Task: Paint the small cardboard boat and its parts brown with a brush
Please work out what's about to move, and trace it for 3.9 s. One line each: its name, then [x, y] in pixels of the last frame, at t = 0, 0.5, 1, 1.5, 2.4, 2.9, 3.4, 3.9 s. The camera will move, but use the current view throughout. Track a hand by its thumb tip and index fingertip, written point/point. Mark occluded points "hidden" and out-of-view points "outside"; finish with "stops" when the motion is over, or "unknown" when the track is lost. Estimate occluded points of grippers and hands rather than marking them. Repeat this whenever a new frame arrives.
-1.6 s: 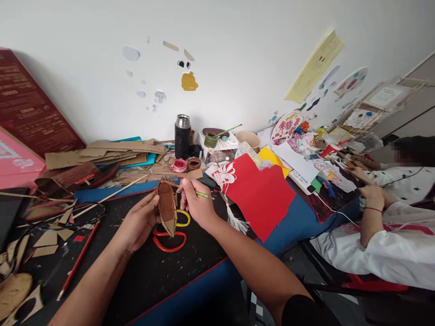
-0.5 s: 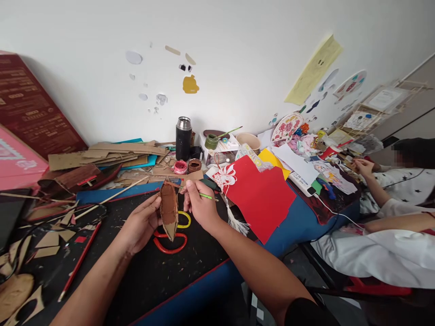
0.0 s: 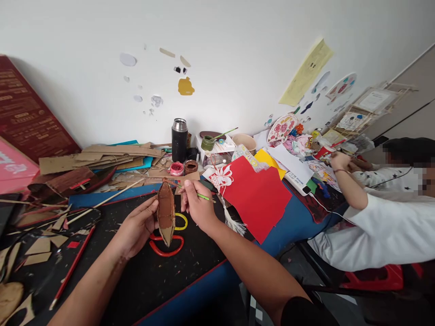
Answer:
small brown cardboard boat: [166, 212] [162, 210] [163, 211] [163, 210] [162, 209] [163, 210] [159, 206] [157, 205]
green paintbrush with brown tip: [188, 190] [186, 198] [187, 196] [187, 197] [187, 201] [185, 206] [182, 211] [177, 211]
left hand: [163, 201]/[167, 195] [161, 199]/[164, 193] [161, 200]/[165, 193] [161, 199]/[164, 193] [161, 198]/[164, 193] [162, 200]/[164, 195] [156, 197]/[159, 194] [152, 196]/[155, 193]
right hand: [186, 180]/[181, 194] [186, 189]/[180, 203] [186, 184]/[181, 198] [187, 187]/[182, 202] [186, 190]/[181, 205] [181, 195]/[176, 210] [168, 209]/[166, 214] [169, 212]/[165, 212]

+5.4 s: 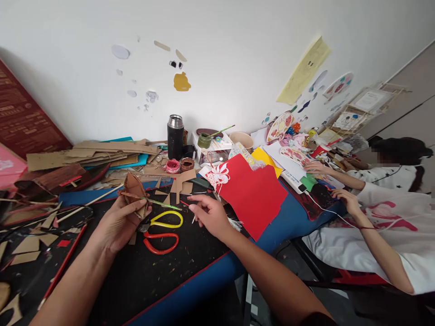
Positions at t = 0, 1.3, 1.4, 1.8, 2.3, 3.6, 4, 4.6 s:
small brown cardboard boat: [135, 193] [142, 192] stops
white and red paper-cut ornament with tassel: [217, 175] [216, 177] [216, 178] [212, 181] [198, 198] [188, 203] [188, 203] [187, 207]
left hand: [151, 201]/[139, 195] [157, 203]/[146, 193] stops
right hand: [189, 206]/[185, 200] [221, 183]/[227, 178] [222, 183]/[227, 179] [220, 181]/[224, 183] [207, 187]/[209, 189] [195, 217]/[193, 206] [200, 207]/[198, 209] [199, 202]/[199, 204]

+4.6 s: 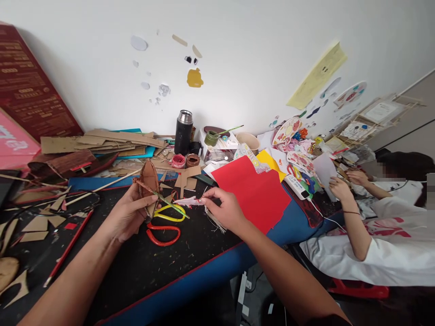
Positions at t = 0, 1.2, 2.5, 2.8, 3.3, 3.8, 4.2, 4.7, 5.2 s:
small brown cardboard boat: [150, 185] [148, 185] [149, 184] [149, 184] [150, 184] [149, 185] [149, 185] [134, 179] [142, 182]
green paintbrush with brown tip: [160, 197] [159, 197] [159, 196] [159, 196] [160, 196] [159, 197] [159, 196] [146, 191] [152, 192]
white and red paper-cut ornament with tassel: [192, 202] [193, 209] [191, 207] [192, 207] [194, 207] [191, 208] [188, 211] [192, 200] [225, 174]
left hand: [162, 197]/[152, 185] [160, 196]/[153, 182] [161, 197]/[152, 186] [161, 197]/[153, 185] [161, 197]/[153, 186] [162, 197]/[153, 185] [162, 197]/[153, 184] [145, 193]/[134, 184] [152, 196]/[143, 181]
right hand: [202, 198]/[202, 200] [202, 196]/[206, 198] [200, 200]/[204, 202] [202, 199]/[204, 201] [204, 198]/[203, 199] [201, 206]/[199, 203] [198, 216]/[194, 209] [204, 198]/[204, 200] [233, 177]/[235, 182]

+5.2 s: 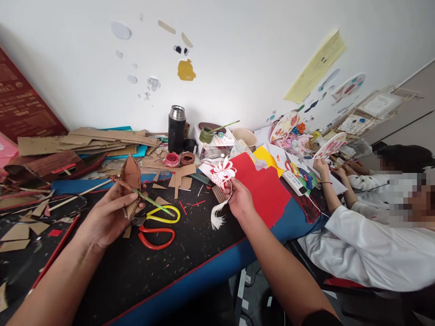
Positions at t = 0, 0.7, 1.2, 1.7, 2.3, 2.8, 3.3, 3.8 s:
small brown cardboard boat: [130, 184] [135, 186] [136, 187] [119, 181] [116, 178] [136, 182] [140, 188] [140, 188]
green paintbrush with brown tip: [141, 195] [146, 197] [147, 198] [134, 190] [130, 185] [147, 192] [164, 189] [169, 187]
left hand: [141, 198]/[131, 183] [147, 200]/[139, 182] [149, 201]/[140, 186] [133, 193]/[121, 185] [131, 187]/[119, 179] [147, 192]/[138, 182] [131, 179]/[143, 177] [130, 188]/[144, 181]
right hand: [229, 175]/[231, 180] [234, 179]/[236, 175] [232, 182]/[228, 183] [161, 209]/[159, 195] [136, 207]/[138, 187] [140, 203]/[137, 192] [160, 191]/[153, 187] [172, 183]/[162, 189]

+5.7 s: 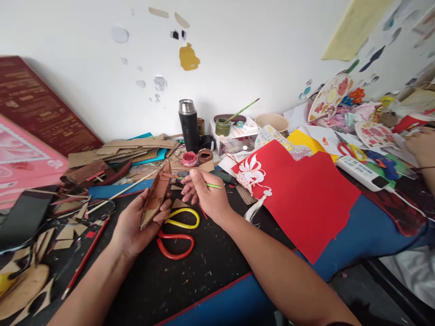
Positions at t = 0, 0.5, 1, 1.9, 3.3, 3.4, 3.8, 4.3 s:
green paintbrush with brown tip: [190, 182] [184, 188] [184, 187] [197, 178] [192, 183] stops
right hand: [189, 170]/[179, 185] [182, 176]/[176, 192] [181, 179]/[176, 194] [194, 167]/[187, 178] [186, 176]/[184, 191] [187, 175]/[184, 188] stops

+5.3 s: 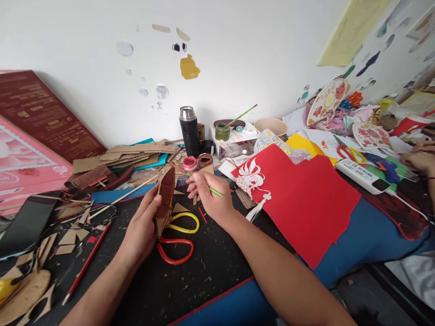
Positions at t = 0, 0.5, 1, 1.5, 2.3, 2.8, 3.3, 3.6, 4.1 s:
small brown cardboard boat: [165, 200] [161, 200] [160, 201] [156, 198] [144, 190] [146, 191] [150, 192] [144, 189] [146, 191]
green paintbrush with brown tip: [198, 185] [202, 180] [203, 181] [201, 184] [181, 203] [183, 201] stops
left hand: [165, 196]/[164, 183] [156, 198]/[166, 187] [157, 199]/[170, 187] [150, 197]/[159, 186] [143, 189]/[144, 177] [145, 190]/[143, 177] [148, 190]/[145, 176] [143, 188]/[142, 177] [144, 189]/[145, 178]
right hand: [195, 174]/[187, 184] [202, 169]/[193, 179] [202, 169]/[192, 182] [199, 171]/[190, 186] [177, 192]/[174, 210] [178, 190]/[176, 208] [179, 188]/[177, 206] [176, 191]/[175, 210] [178, 189]/[175, 205]

